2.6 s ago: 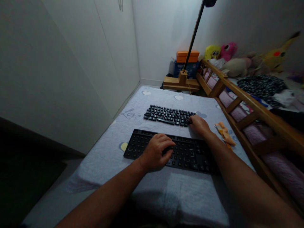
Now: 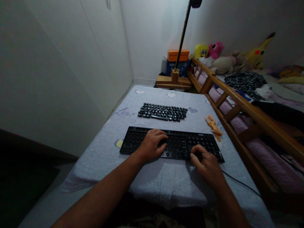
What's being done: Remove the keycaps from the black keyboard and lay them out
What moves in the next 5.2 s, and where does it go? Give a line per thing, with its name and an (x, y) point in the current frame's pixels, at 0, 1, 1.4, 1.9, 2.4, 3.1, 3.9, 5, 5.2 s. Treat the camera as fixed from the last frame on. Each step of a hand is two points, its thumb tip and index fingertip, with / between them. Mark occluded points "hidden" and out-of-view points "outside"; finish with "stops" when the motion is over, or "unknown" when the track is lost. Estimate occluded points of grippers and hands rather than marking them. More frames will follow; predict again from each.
wire keycap puller: (199, 156) (198, 152) (197, 148) (197, 143) (185, 143) (182, 143) (185, 139) hidden hidden
black keycap: hidden hidden hidden (188, 153) (175, 146) (170, 142) (175, 135) (184, 121) (183, 120)
left hand: (165, 145)/(169, 140) (165, 145)/(169, 138) (165, 145)/(169, 138) (165, 145)/(169, 138) (172, 152)/(171, 142) (170, 145)/(170, 141) (167, 139)/(166, 136) (163, 138)/(167, 133) (163, 138)/(167, 135)
right hand: (192, 154)/(193, 157) (189, 154)/(190, 153) (189, 151)/(189, 150) (188, 149)/(189, 148) (178, 145)/(178, 143) (174, 142)/(173, 141) (178, 135)/(176, 139) (188, 123)/(185, 121) (186, 121)/(184, 120)

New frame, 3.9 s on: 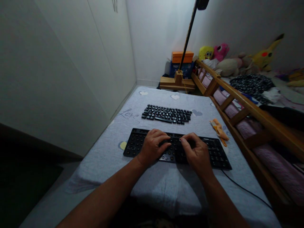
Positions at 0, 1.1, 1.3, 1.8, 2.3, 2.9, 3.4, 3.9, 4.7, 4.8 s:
wire keycap puller: (191, 143) hidden hidden hidden hidden hidden (240, 136) (234, 143) stops
black keycap: (181, 139) (189, 124) stops
left hand: (171, 143)/(171, 139) (168, 141)/(171, 137) (167, 142)/(171, 138) (167, 142)/(172, 139) (167, 143)/(172, 139) (167, 143)/(172, 140) (167, 140)/(166, 133) (165, 138)/(165, 133) (164, 136)/(164, 132) unknown
right hand: (184, 139)/(181, 143) (193, 126)/(190, 124) (191, 124)/(188, 123) (190, 125)/(188, 122) (190, 124)/(187, 122) (194, 123)/(192, 122) (239, 130)/(230, 130) (233, 136)/(228, 137) (236, 136)/(228, 138) (236, 136)/(228, 138)

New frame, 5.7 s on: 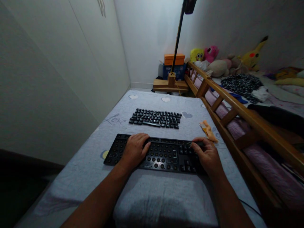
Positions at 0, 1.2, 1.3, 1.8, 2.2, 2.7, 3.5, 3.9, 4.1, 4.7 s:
wire keycap puller: (201, 145) (194, 148) (194, 148) (195, 147) (196, 146) (192, 145) (192, 148) (194, 148) stops
left hand: (150, 142)/(150, 138) (148, 143)/(150, 137) (149, 143)/(150, 137) (149, 144)/(150, 137) (149, 143)/(151, 137) (165, 144)/(167, 142) stops
right hand: (192, 143)/(192, 143) (188, 146)/(186, 148) (189, 146)/(187, 148) (189, 146)/(188, 148) (190, 143)/(189, 148) (185, 142)/(185, 146) (185, 145)/(185, 149) (187, 145)/(188, 149) (188, 144)/(188, 148) (187, 146)/(184, 149)

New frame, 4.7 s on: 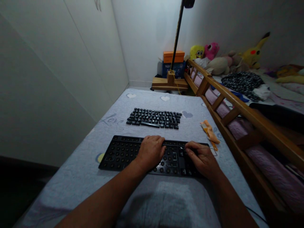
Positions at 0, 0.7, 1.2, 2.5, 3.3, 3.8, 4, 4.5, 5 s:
wire keycap puller: (197, 151) (195, 150) (194, 151) (193, 150) (194, 141) (192, 145) (189, 147) (187, 149) (190, 151)
black keycap: hidden hidden hidden (181, 150) (182, 146) (179, 146) (175, 146) (173, 147) (174, 149)
left hand: (165, 146)/(165, 143) (165, 146)/(165, 142) (165, 147)/(165, 143) (165, 146)/(165, 143) (165, 146)/(165, 143) (169, 149)/(170, 139) (174, 154)/(175, 145) (172, 151)/(173, 147) (174, 151)/(174, 148)
right hand: (188, 149)/(185, 151) (186, 147)/(186, 151) (186, 150)/(186, 150) (185, 149)/(184, 149) (185, 146)/(185, 145) (183, 146)/(183, 146) (180, 147)/(179, 147) (179, 149)/(178, 148) (185, 152)/(178, 150)

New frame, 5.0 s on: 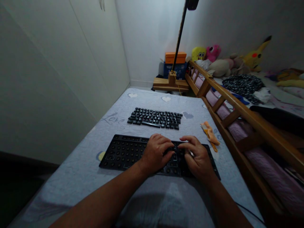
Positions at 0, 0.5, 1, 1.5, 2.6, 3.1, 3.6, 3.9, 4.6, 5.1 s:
black keycap: (174, 149) (175, 148) (187, 126) stops
right hand: (185, 153)/(178, 150) (180, 150)/(177, 150) (190, 128)/(188, 126) (188, 126)/(186, 124) (190, 126)/(188, 122) (207, 128)/(208, 128) (204, 131)/(205, 130) (208, 132)/(208, 130) (211, 127)/(215, 128) (205, 134)/(209, 135)

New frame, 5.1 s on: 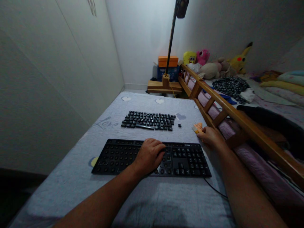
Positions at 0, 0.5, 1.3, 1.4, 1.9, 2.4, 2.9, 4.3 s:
wire keycap puller: hidden hidden hidden (227, 129) (206, 140) (192, 149) (192, 151) (191, 148)
right hand: (198, 134)/(201, 135) (201, 136)/(203, 136) (211, 125)/(210, 129) (221, 121)/(215, 125) (192, 140)/(190, 143) (183, 150)/(184, 150) (184, 152)/(184, 154) (183, 149)/(184, 148)

